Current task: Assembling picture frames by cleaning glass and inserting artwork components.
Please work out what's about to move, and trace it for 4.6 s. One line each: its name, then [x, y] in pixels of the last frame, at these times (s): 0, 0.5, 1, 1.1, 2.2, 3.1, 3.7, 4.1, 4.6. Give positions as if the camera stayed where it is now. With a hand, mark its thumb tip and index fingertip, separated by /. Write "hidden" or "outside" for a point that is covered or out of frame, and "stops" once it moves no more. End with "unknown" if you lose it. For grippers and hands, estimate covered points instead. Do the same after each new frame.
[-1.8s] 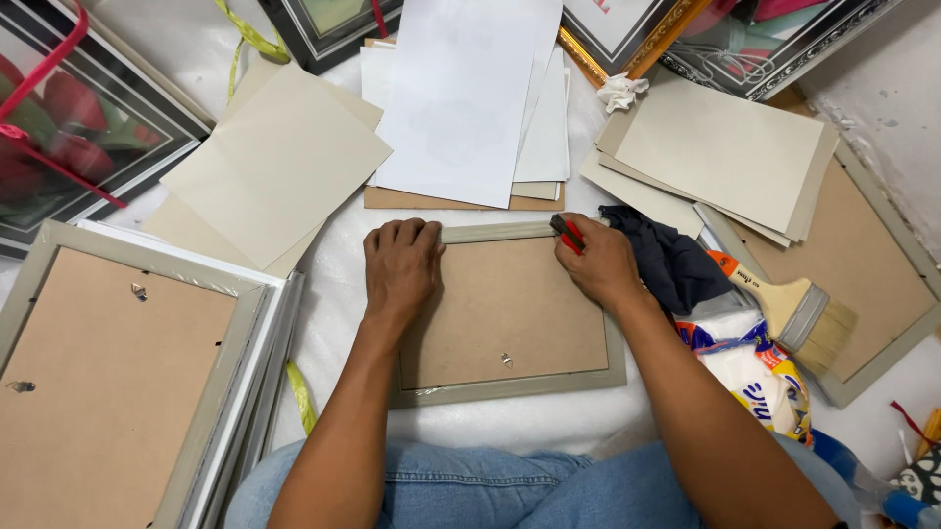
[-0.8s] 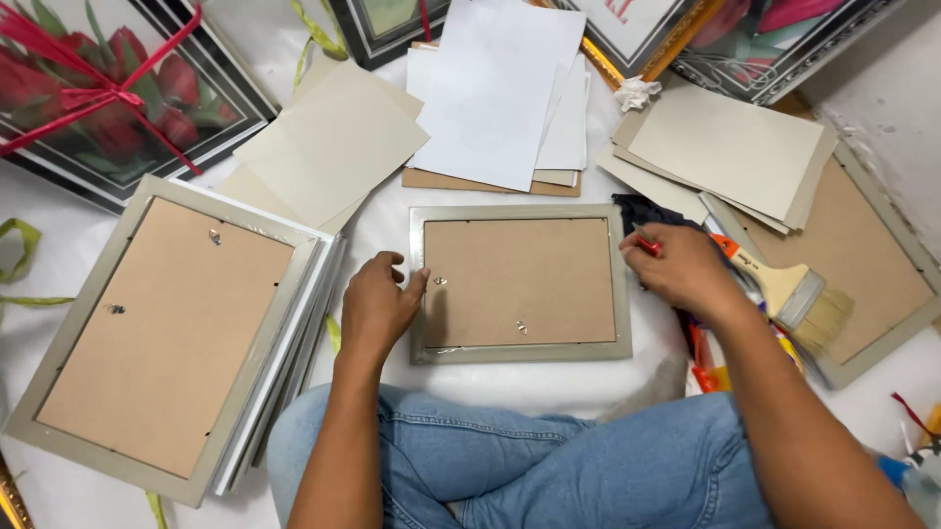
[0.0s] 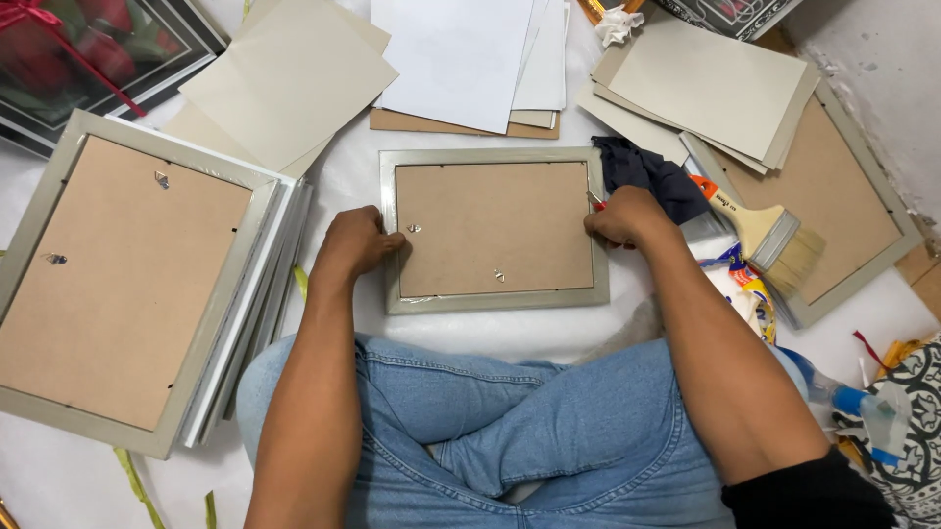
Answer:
red utility knife: [600, 207] [560, 256] [582, 286] [580, 285] [579, 200] [577, 206] [580, 204] [622, 221] [601, 216]
brown backing board: [494, 228] [494, 228] [494, 228] [494, 228] [494, 228] [493, 222] [492, 216] [487, 198] [473, 180]
left hand: [404, 241]/[378, 239] [433, 285]/[428, 251] [433, 291]/[430, 278] [431, 290]/[431, 278] [410, 228]/[400, 232] [402, 220]/[399, 223] [396, 198]/[392, 186] [372, 186]/[357, 166] [353, 173]/[342, 161]
right hand: [587, 229]/[612, 228] [559, 278]/[563, 259] [560, 294]/[555, 275] [559, 293]/[553, 275] [579, 212]/[580, 197] [578, 220]/[579, 231] [579, 216]/[578, 230] [582, 179]/[589, 195] [576, 190]/[575, 186]

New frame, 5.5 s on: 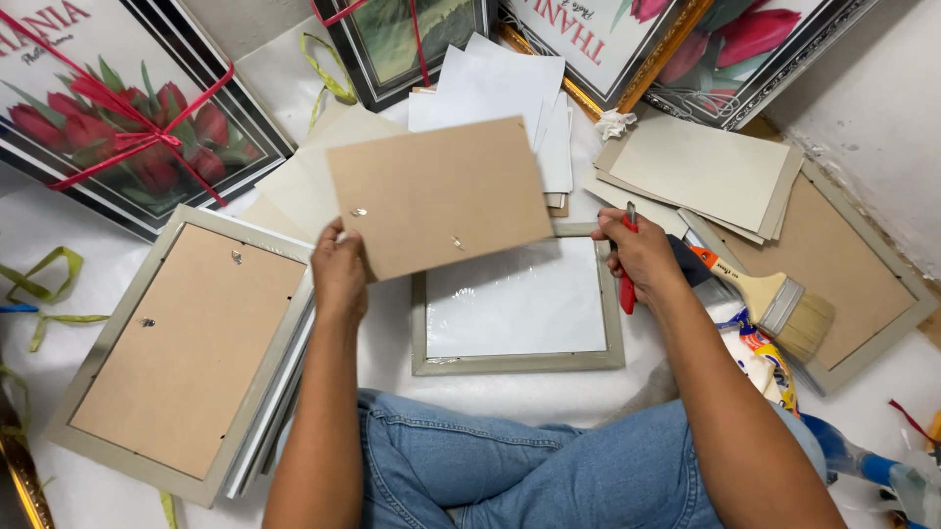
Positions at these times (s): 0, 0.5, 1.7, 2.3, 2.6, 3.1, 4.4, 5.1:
red utility knife: [628, 264] [625, 250] [606, 237] [609, 238] [603, 247] [581, 281] [603, 346] [640, 302]
brown backing board: [440, 197] [322, 155] [348, 183] stops
grey picture frame with glass: [516, 298] [516, 298] [516, 298] [516, 298] [516, 298] [516, 298] [518, 287] [522, 272]
grey picture frame with brown backing: [188, 351] [188, 351] [188, 332] [177, 344] [187, 346] [185, 355] stops
clear plastic sheet: [515, 300] [515, 300] [515, 300] [515, 300] [515, 300] [522, 297] [534, 456] [536, 404]
white paper sheet: [515, 300] [515, 300] [515, 300] [515, 300] [515, 300] [515, 300] [515, 300] [526, 279]
left hand: [349, 232]/[347, 217] [263, 179]/[245, 171] [284, 340]/[235, 291] [244, 348]/[232, 294] [284, 356]/[260, 309] [470, 333]/[453, 282] [423, 278]/[408, 287] [433, 277]/[416, 276]
right hand: [603, 220]/[605, 213] [600, 233]/[598, 228] [583, 247]/[587, 242] [595, 245]/[597, 249] [589, 262]/[590, 249] [570, 306]/[579, 252] [562, 371]/[569, 364] [610, 281]/[619, 281]

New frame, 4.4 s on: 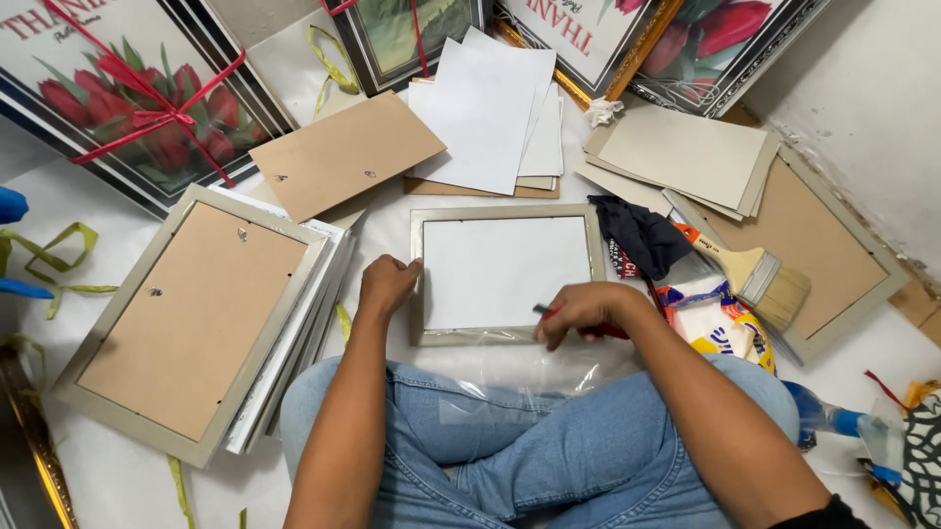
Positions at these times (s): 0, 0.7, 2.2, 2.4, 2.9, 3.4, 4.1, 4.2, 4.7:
red utility knife: [585, 323] [624, 290] [574, 243] [574, 234] [537, 278] stops
grey picture frame with glass: [507, 273] [511, 258] [509, 246] stops
clear plastic sheet: [510, 394] [507, 346] stops
white paper sheet: [507, 272] [511, 258] [506, 248] [503, 238] [388, 203] [274, 141] [282, 88] [316, 123] [306, 161]
left hand: [417, 264]/[403, 274] [426, 262]/[410, 263] [440, 263]/[436, 248] [425, 255]/[432, 235] [331, 221]/[344, 202] [282, 147]/[280, 145] [242, 127]/[247, 108] [260, 159]/[252, 139] [281, 197]/[216, 165]
right hand: [546, 347]/[553, 341] [596, 269]/[604, 270] [571, 256]/[568, 250] [572, 247]/[571, 239] [528, 298]/[521, 292] [539, 304]/[533, 294] [538, 307]/[534, 303] stops

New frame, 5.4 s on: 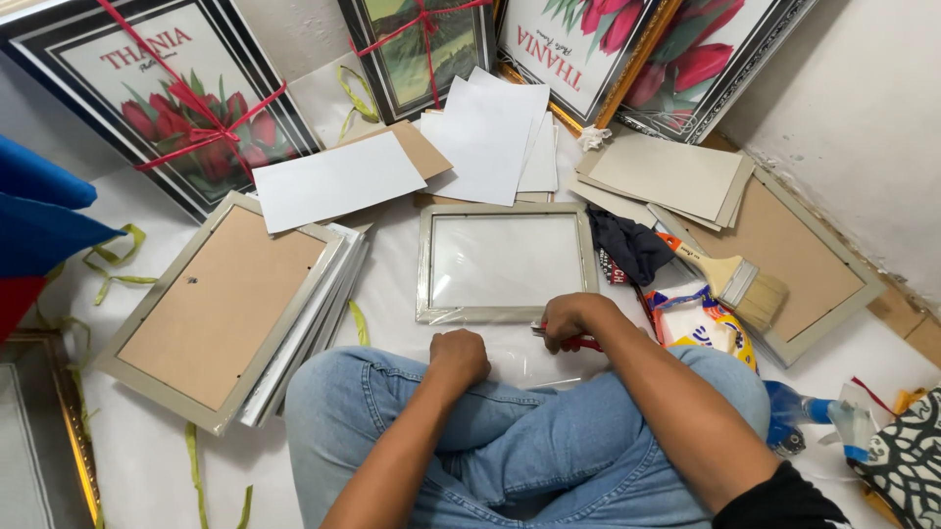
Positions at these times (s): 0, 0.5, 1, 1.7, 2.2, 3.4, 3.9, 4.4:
red utility knife: [575, 339] [563, 361] [559, 353] stops
grey picture frame with brown backing: [222, 309] [222, 309] [222, 309] [214, 321] [219, 312] [219, 333] stops
white paper sheet: hidden hidden hidden hidden hidden [571, 163] [541, 150] [568, 103]
left hand: [474, 361]/[468, 355] [504, 390]/[488, 380] [453, 306]/[440, 296] [286, 314]/[280, 310] [291, 318]/[275, 308] [459, 240]/[439, 224] [463, 243]/[446, 230] [466, 243]/[447, 230]
right hand: [556, 351]/[554, 347] [550, 360]/[551, 352] [546, 318]/[555, 322] [526, 302]/[530, 291] [531, 302]/[534, 291] [548, 191]/[577, 177] [556, 169]/[555, 171] [627, 105]/[628, 107]

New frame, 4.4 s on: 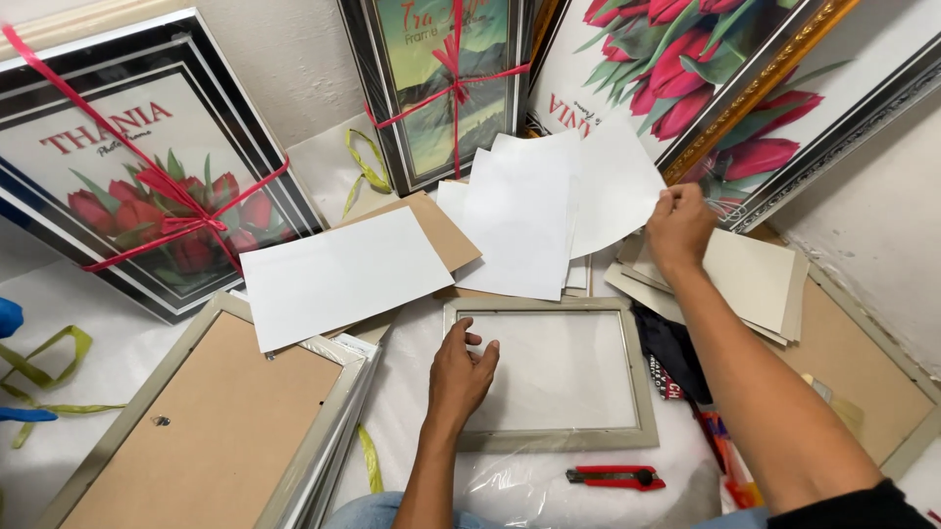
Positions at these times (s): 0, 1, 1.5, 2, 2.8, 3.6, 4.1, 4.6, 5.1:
red utility knife: [616, 476] [616, 476] [616, 476] [616, 476] [616, 476] [616, 476] [581, 494] [631, 419] [668, 418]
clear plastic sheet: [540, 473] [540, 473] [540, 473] [540, 473] [540, 473] [540, 473] [540, 473] [570, 497] [571, 485]
white paper sheet: [600, 188] [537, 339] [530, 372] [533, 387] [536, 386] stops
left hand: [494, 346]/[468, 324] [453, 354]/[451, 350] [452, 382]/[440, 378] [450, 394]/[430, 377] [472, 410]/[454, 361] [482, 418]/[462, 361] [484, 399]/[461, 358] [529, 522]/[521, 509] [526, 500]/[518, 495]
right hand: [666, 196]/[667, 197] [631, 373]/[632, 359] [620, 405]/[624, 411] [621, 401]/[628, 404] [598, 409]/[602, 368] [595, 415]/[591, 361] [595, 496]/[594, 488] [636, 447]/[640, 415] [652, 403]/[667, 400]

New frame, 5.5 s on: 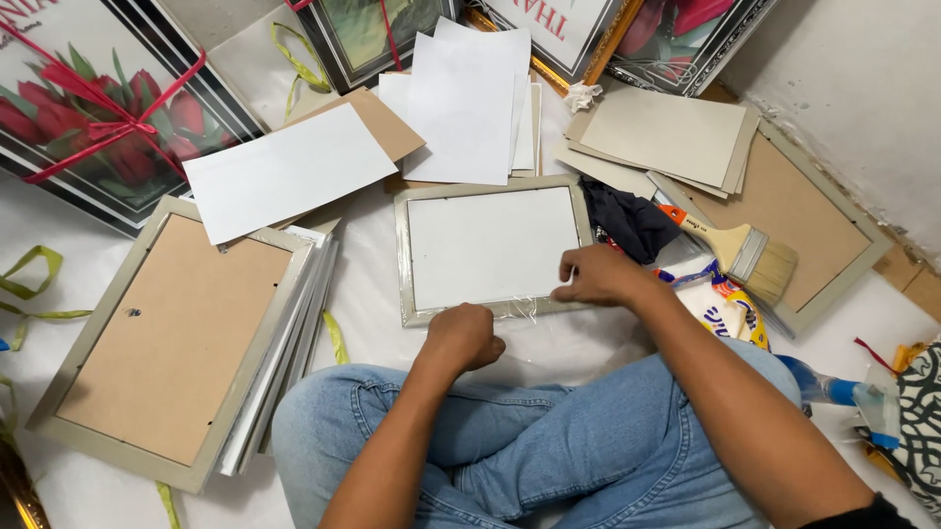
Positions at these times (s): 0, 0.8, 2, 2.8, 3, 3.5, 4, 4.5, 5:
clear plastic sheet: [522, 319] [508, 276] [489, 253] [513, 338] [508, 340] [508, 340] [508, 340] [522, 343] [576, 345]
white paper sheet: [494, 247] [494, 247] [494, 247] [494, 247] [494, 247] [489, 246] [601, 110] [678, 153] [685, 153]
left hand: [488, 345]/[481, 344] [473, 285]/[469, 256] [428, 206]/[427, 204] [466, 337]/[455, 341] [429, 259]/[417, 242] [417, 246]/[392, 227] [414, 244]/[389, 228] [503, 303]/[503, 276] [542, 349]/[548, 327]
right hand: [555, 297]/[568, 284] [549, 248]/[546, 245] [544, 208]/[536, 204] [569, 330]/[570, 334] [555, 247]/[560, 228] [533, 258]/[543, 228] [656, 160]/[675, 140] [712, 195]/[744, 185] [706, 241]/[741, 201]

